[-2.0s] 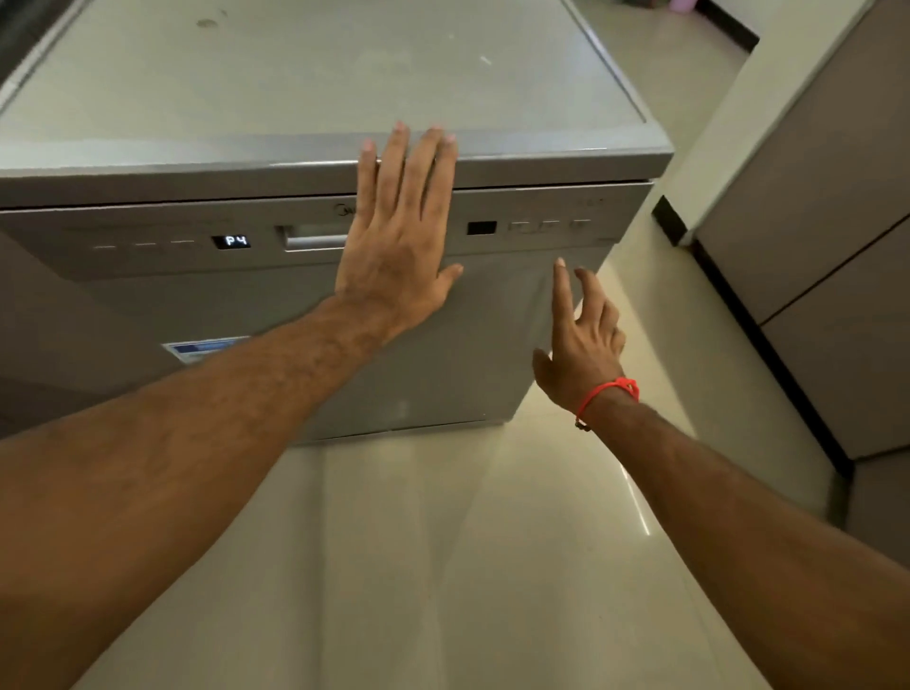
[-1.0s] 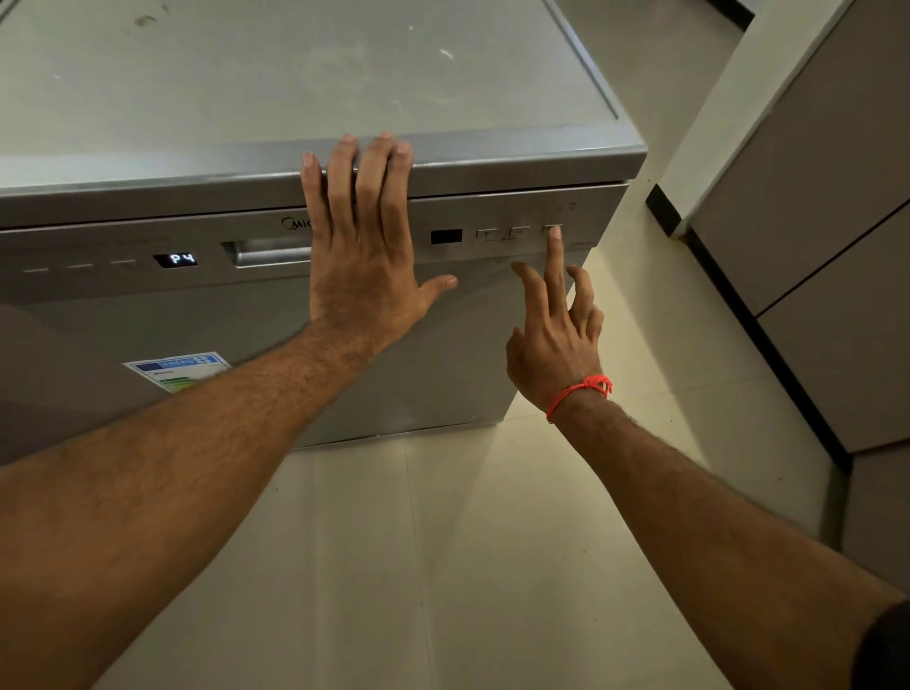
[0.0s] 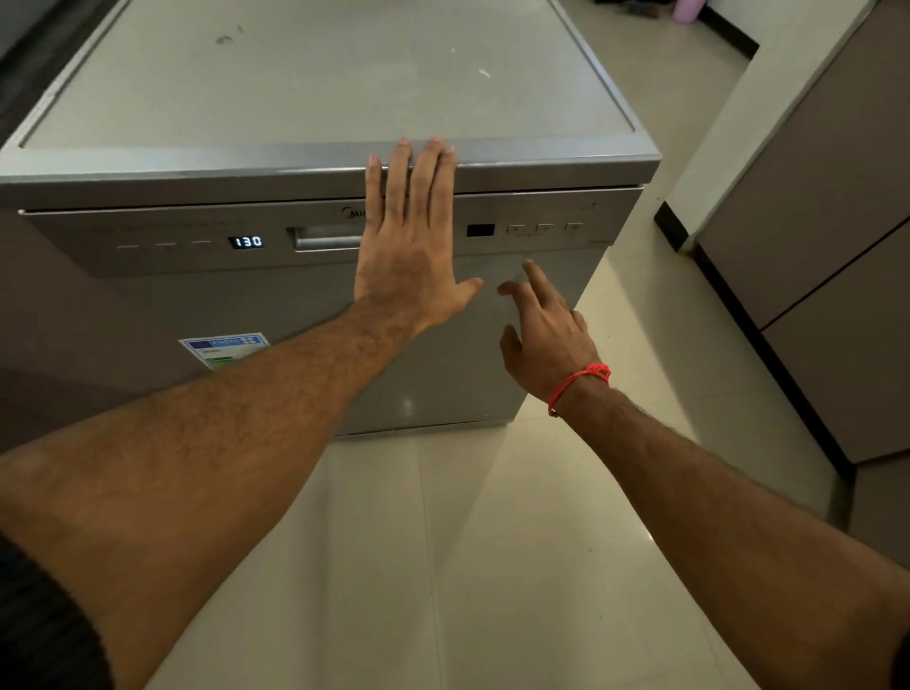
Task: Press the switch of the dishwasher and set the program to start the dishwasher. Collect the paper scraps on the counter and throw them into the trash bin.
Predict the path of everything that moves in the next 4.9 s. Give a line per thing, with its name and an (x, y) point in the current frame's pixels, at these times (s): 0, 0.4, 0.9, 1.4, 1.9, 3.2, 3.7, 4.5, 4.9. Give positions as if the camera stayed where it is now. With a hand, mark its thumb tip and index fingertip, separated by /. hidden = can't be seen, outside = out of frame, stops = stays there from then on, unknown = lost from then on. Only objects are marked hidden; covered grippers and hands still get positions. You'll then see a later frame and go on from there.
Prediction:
left hand: (476, 283)/(439, 155) (257, 282)/(228, 170) (114, 288)/(43, 166) (105, 290)/(44, 165) (55, 277)/(46, 163) outside/(47, 144) outside outside outside
right hand: (513, 328)/(502, 284) (445, 284)/(405, 216) (364, 251)/(323, 153) (363, 250)/(321, 149) (366, 235)/(323, 149) (341, 184)/(303, 156) outside outside outside

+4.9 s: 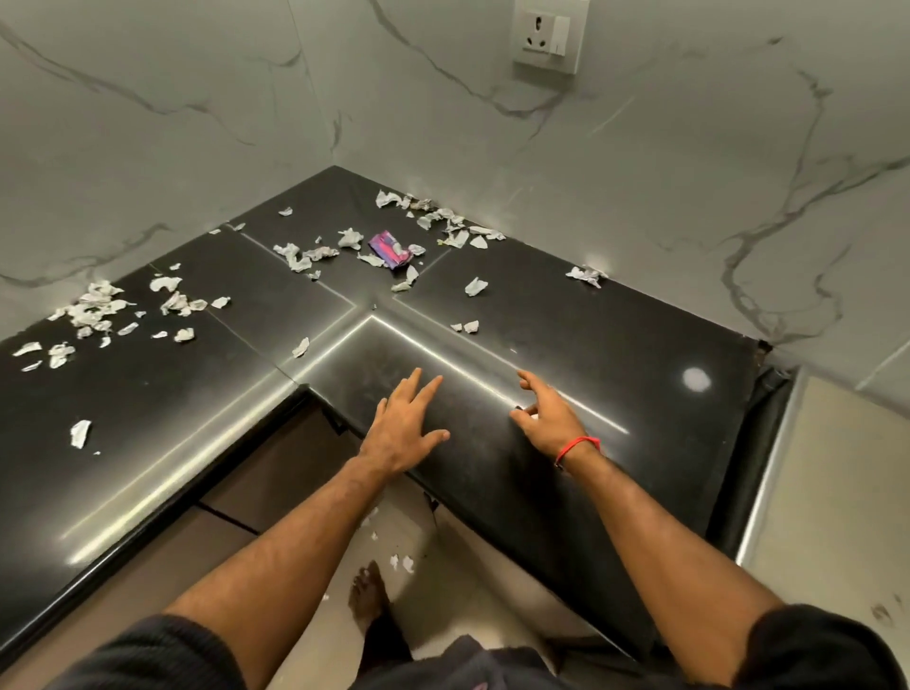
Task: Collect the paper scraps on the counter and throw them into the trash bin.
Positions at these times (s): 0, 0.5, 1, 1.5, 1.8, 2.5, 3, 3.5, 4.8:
pink and purple wrapper: (390, 250) (390, 250) (390, 250) (390, 250) (390, 250) (390, 250) (390, 250) (390, 250) (340, 259)
bunch of white paper scraps: (444, 225) (444, 225) (444, 225) (444, 225) (444, 225) (444, 225) (444, 225) (444, 225) (365, 299)
left hand: (446, 433)/(436, 373) (391, 389)/(386, 343) (345, 369)/(341, 333) (324, 350)/(300, 325) (403, 353)/(400, 320) (365, 322)/(363, 295) (417, 298)/(413, 274) (393, 310)/(389, 281) (376, 297)/(369, 267)
right hand: (514, 412)/(519, 370) (455, 356)/(471, 321) (404, 346)/(427, 323) (412, 340)/(417, 316) (443, 330)/(439, 305) (408, 307)/(404, 277) (470, 297)/(470, 273) (516, 282)/(549, 274) (400, 305)/(400, 287)

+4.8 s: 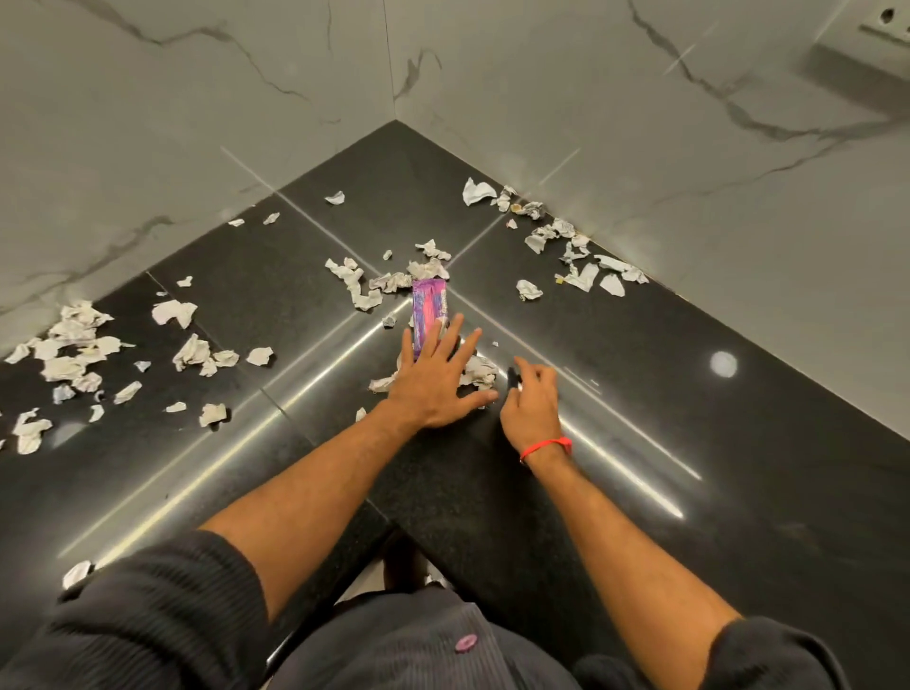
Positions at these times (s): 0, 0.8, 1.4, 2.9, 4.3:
pink and purple wrapper: (429, 309) (299, 326) stops
bunch of white paper scraps: (462, 370) (310, 391) (290, 386) (437, 284) (432, 284)
left hand: (491, 387)/(474, 330) (366, 428)/(362, 386) (451, 343)/(447, 308) (442, 351)/(414, 281) (440, 353)/(412, 283)
right hand: (519, 395)/(515, 362) (472, 375)/(458, 354) (445, 341)/(441, 306) (472, 269)/(474, 247) (529, 262)/(537, 248)

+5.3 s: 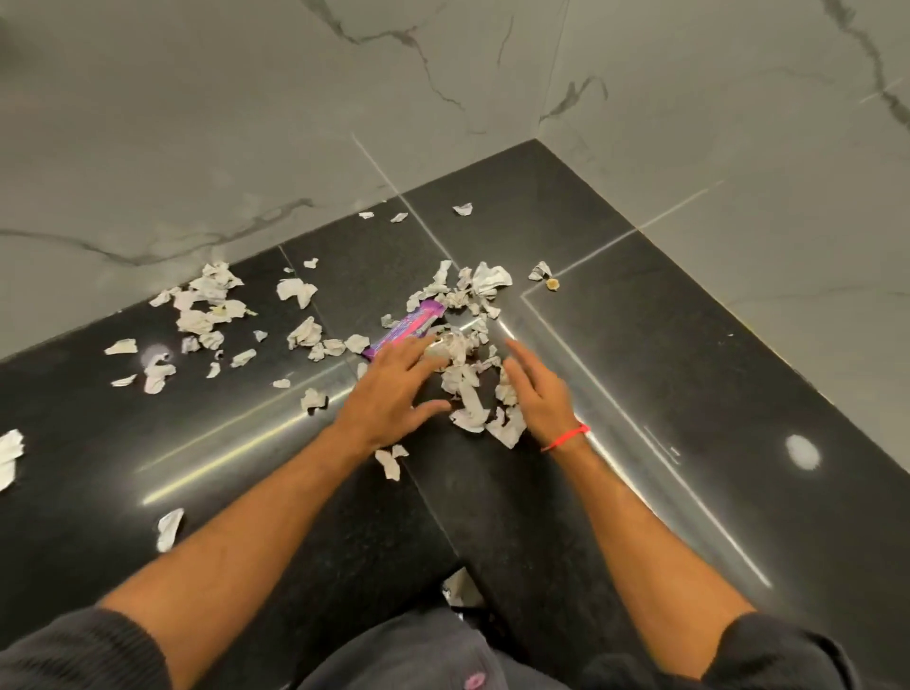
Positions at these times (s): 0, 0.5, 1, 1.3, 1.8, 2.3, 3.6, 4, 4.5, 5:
pink and purple wrapper: (408, 329) (408, 329) (402, 335) (372, 341) (244, 363) stops
bunch of white paper scraps: (469, 370) (425, 400) (427, 392) (378, 405) (278, 414) (276, 423) (275, 413) (257, 406) (336, 386) (336, 386)
left hand: (441, 408)/(438, 363) (407, 475)/(386, 422) (442, 449)/(418, 356) (388, 446)/(397, 380) (367, 464)/(369, 411) (389, 465)/(372, 410) (390, 412)/(395, 369) (376, 322)/(377, 299) (415, 241)/(386, 214) (407, 262)/(388, 230)
right hand: (511, 365)/(515, 344) (467, 420)/(480, 379) (456, 468)/(451, 424) (490, 444)/(482, 413) (384, 423)/(395, 375) (521, 445)/(562, 413) (503, 293)/(528, 267) (418, 294)/(413, 278) (448, 289)/(438, 280) (445, 286)/(434, 283)

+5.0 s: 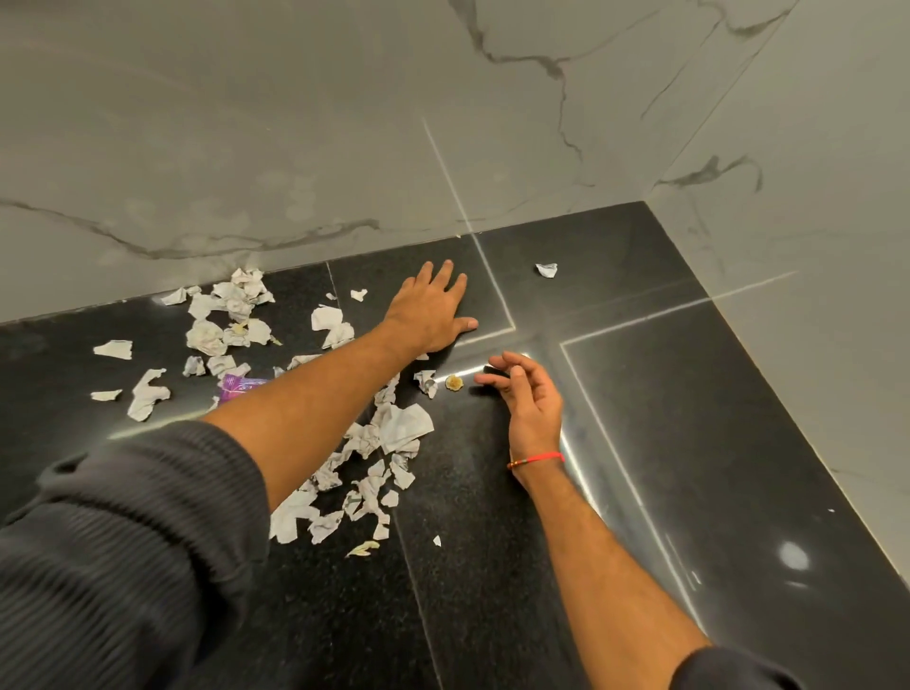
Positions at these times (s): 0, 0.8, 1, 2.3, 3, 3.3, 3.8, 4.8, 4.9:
bunch of white paper scraps: (355, 462) (355, 462) (352, 448) (250, 540) (225, 551) (183, 565) (198, 549) (183, 576) (162, 578)
left hand: (473, 321)/(459, 273) (379, 342)/(365, 302) (384, 372)/(374, 337) (192, 686)/(161, 613) outside/(139, 611) outside/(115, 616) (198, 633)/(170, 523) (166, 616)/(128, 527) (142, 640)/(71, 556)
right hand: (514, 368)/(502, 360) (446, 379)/(451, 350) (428, 408)/(443, 372) (331, 611)/(331, 554) (287, 621)/(290, 558) (262, 591)/(277, 536) (243, 587)/(251, 511) (284, 449)/(303, 401) (250, 482)/(260, 440)

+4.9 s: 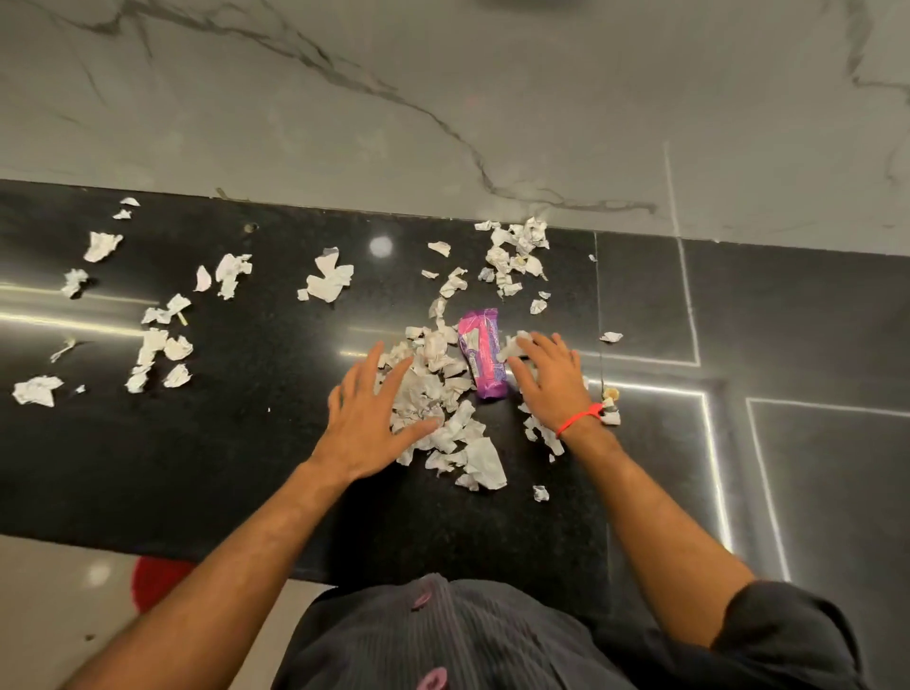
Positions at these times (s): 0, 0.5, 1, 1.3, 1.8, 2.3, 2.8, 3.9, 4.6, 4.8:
pink and purple wrapper: (483, 353) (483, 353) (483, 353) (483, 353) (483, 353) (469, 340) (382, 341) (400, 305) stops
bunch of white paper scraps: (441, 398) (449, 410) (445, 400) (449, 399) (442, 396) (457, 399) (340, 399) (365, 392) (422, 402) (422, 402)
left hand: (436, 422)/(409, 356) (457, 485)/(429, 395) (418, 487)/(393, 422) (457, 481)/(413, 394) (440, 448)/(398, 371) (469, 405)/(464, 355) (437, 410)/(427, 363) (441, 363)/(437, 356) (521, 266)/(509, 229) (526, 273)/(514, 242)
right hand: (512, 361)/(519, 339) (499, 476)/(506, 397) (548, 459)/(580, 401) (491, 465)/(516, 387) (470, 443)/(483, 379) (513, 385)/(526, 363) (534, 356)/(555, 333) (478, 313)/(470, 300) (565, 280)/(577, 257) (570, 276)/(577, 255)

